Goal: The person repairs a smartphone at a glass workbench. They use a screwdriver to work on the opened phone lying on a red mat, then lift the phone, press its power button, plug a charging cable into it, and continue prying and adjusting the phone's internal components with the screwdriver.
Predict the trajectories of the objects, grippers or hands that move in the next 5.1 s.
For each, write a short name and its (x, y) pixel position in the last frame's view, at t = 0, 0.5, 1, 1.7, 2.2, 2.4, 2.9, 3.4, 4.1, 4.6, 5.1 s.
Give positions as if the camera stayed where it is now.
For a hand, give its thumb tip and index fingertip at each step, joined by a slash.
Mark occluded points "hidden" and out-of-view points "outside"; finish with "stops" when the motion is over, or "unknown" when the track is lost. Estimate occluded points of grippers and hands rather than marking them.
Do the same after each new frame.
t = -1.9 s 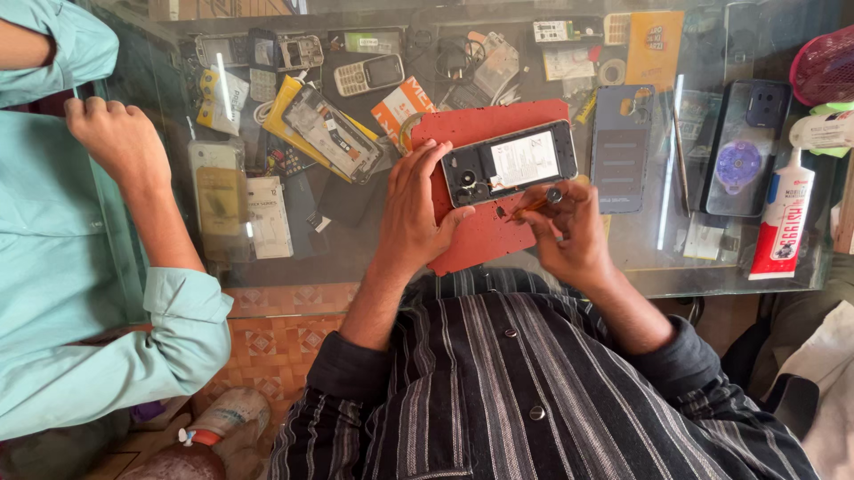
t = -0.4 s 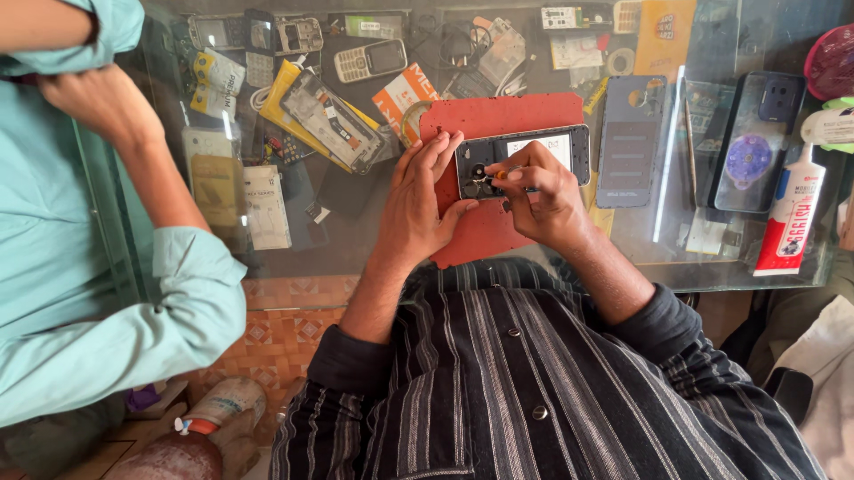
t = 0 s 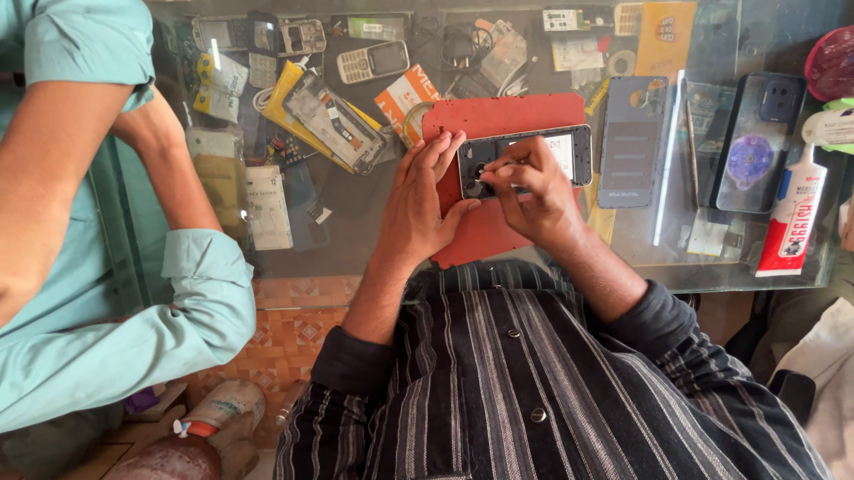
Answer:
orange precision screwdriver: (499, 171) (496, 173) (508, 172) (509, 170) (508, 172) (506, 175) (518, 159) (534, 154) (650, 150) (706, 147) (687, 150)
left hand: (477, 202)/(450, 136) (478, 205)/(454, 134) (482, 204)/(451, 139) (482, 204)/(456, 134) (483, 205)/(451, 136) (484, 205)/(450, 136) (483, 206)/(459, 133) (487, 172)/(486, 167) (495, 180)/(496, 177) (497, 184)/(496, 179) (486, 181)/(488, 176)
right hand: (487, 174)/(499, 166) (505, 190)/(503, 176) (510, 188)/(509, 182) (504, 173)/(511, 159) (497, 188)/(517, 163) (517, 181)/(513, 174) (500, 168)/(521, 133) (526, 168)/(547, 139) (625, 167)/(692, 130) (680, 168)/(744, 132) (672, 174)/(712, 136)

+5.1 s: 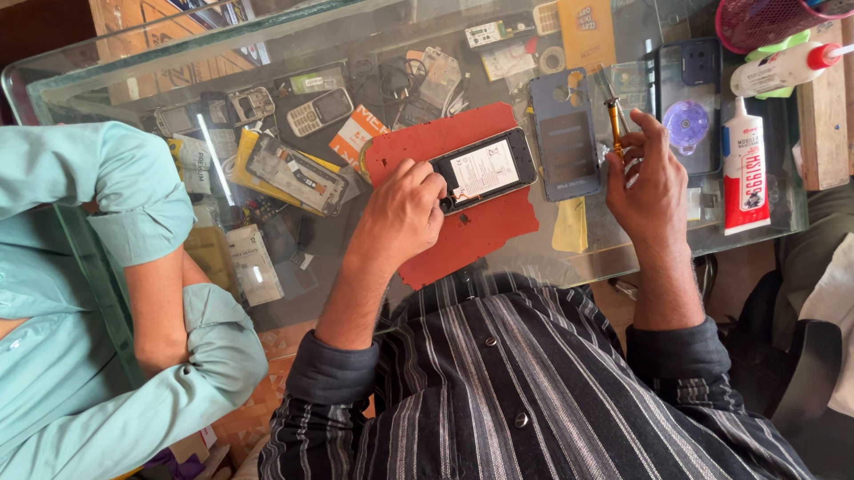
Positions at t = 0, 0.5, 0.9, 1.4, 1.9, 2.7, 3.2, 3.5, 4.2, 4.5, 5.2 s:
black smartphone with back cover removed: (476, 172) (473, 174) (470, 180) (442, 188) (439, 195) stops
left hand: (435, 201)/(435, 196) (444, 227)/(434, 172) (444, 220)/(430, 184) (428, 164)/(412, 152) (431, 163)/(420, 154) stops
right hand: (614, 155)/(637, 112) (602, 157)/(607, 142) (522, 189)/(508, 160) (488, 217)/(488, 189) (476, 227)/(470, 187) stops

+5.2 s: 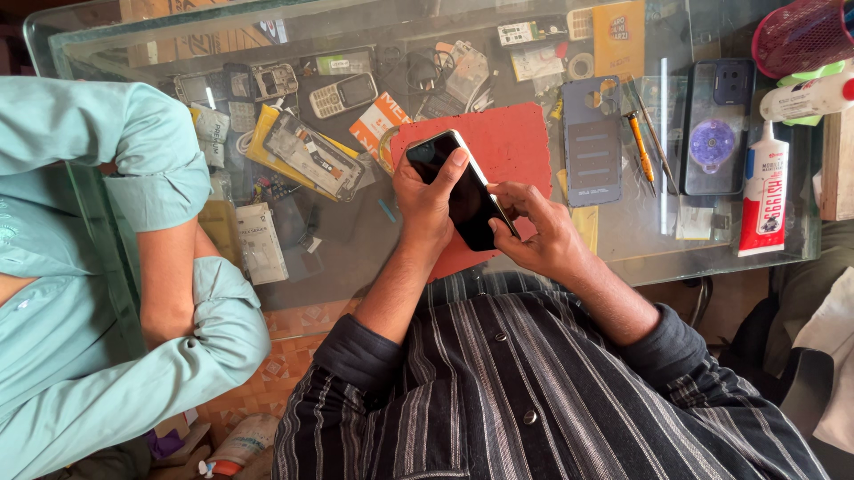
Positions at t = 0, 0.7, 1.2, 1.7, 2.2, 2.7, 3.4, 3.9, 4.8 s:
left hand: (458, 156)/(447, 147) (458, 154)/(446, 146) (406, 144)/(436, 132) (393, 152)/(430, 126) (400, 148)/(430, 129) (402, 146)/(430, 132) (396, 148)/(427, 133) (427, 140)/(437, 136) (461, 166)/(434, 140)

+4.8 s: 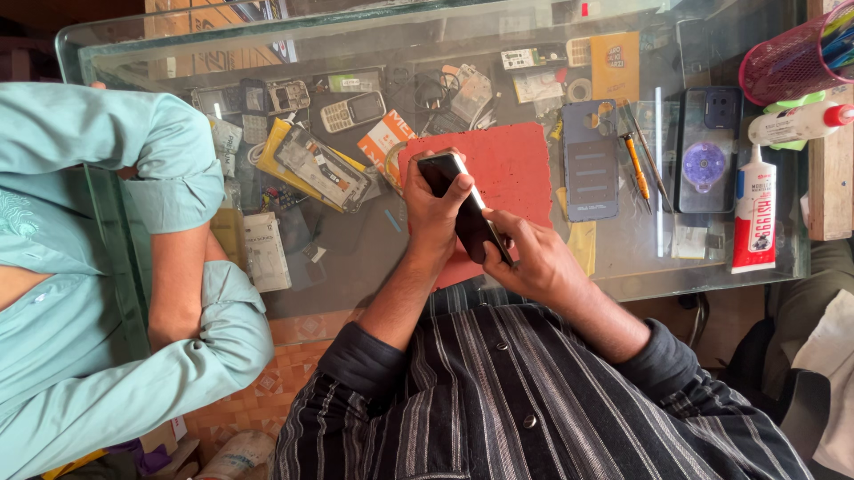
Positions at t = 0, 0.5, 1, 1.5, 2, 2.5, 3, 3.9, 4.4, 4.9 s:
black smartphone with back cover removed: (466, 209) (472, 202) (457, 232) (362, 396) outside outside outside outside outside outside
left hand: (466, 179)/(440, 155) (411, 166)/(435, 147) (381, 238)/(427, 188) (314, 442)/(335, 380) outside outside outside outside outside outside
right hand: (489, 247)/(492, 211) (501, 233)/(511, 186) (491, 257)/(476, 231) (410, 380)/(377, 358) (241, 439)/(237, 431) (112, 416)/(115, 407) outside outside outside outside

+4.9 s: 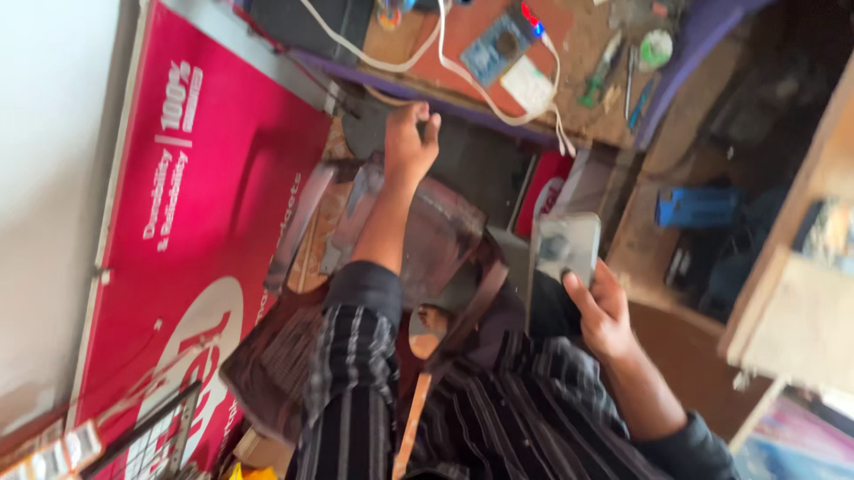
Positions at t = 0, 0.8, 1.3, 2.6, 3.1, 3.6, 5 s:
black smartphone with back cover removed: (562, 276) (585, 220) (576, 222) (502, 137) (504, 132) (506, 126) (495, 143)
white charging cable: (350, 47) (350, 47) (321, 29) (345, 111) (343, 111) (349, 112) (366, 94)
left hand: (444, 101)/(433, 90) (450, 35)/(443, 39) (445, 23)/(438, 32) (450, 211)/(438, 192) (446, 207)/(437, 186) (433, 208)/(435, 188) (391, 213)/(384, 182)
right hand: (568, 277)/(560, 253) (589, 207)/(581, 187) (580, 211)/(576, 188) (514, 133)/(507, 121) (513, 128)/(509, 108) (502, 138)/(518, 109) (482, 162)/(500, 116)

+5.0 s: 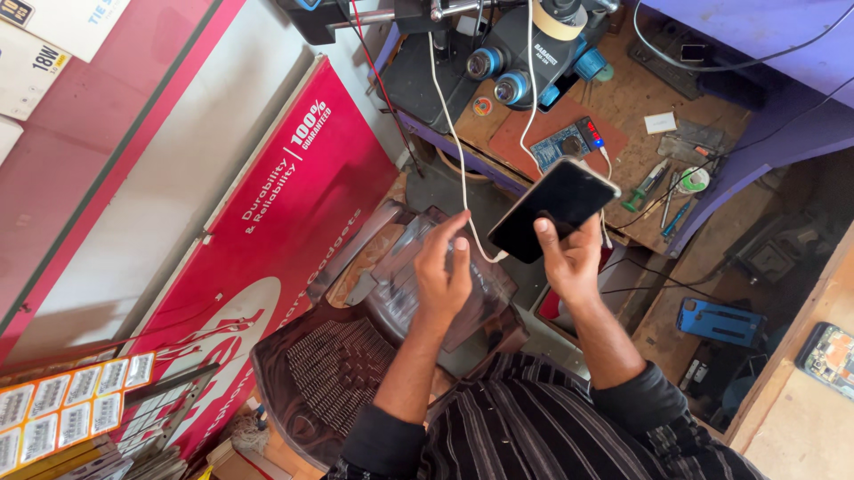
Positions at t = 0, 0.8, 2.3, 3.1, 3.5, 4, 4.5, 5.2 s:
black smartphone with back cover removed: (554, 211) (446, 216) (428, 204) (439, 192) (461, 189) (482, 191) stops
white charging cable: (460, 153) (473, 147) (461, 150) (451, 131) (447, 109) stops
left hand: (464, 239)/(464, 215) (424, 198)/(442, 186) (359, 207)/(421, 163) (371, 182)/(455, 154) (400, 165)/(490, 157) (430, 164)/(506, 159) stops
right hand: (540, 222)/(562, 192) (485, 245)/(509, 206) (491, 239)/(490, 233) (487, 237)/(481, 252) (496, 252)/(485, 247) (503, 253)/(496, 251) stops

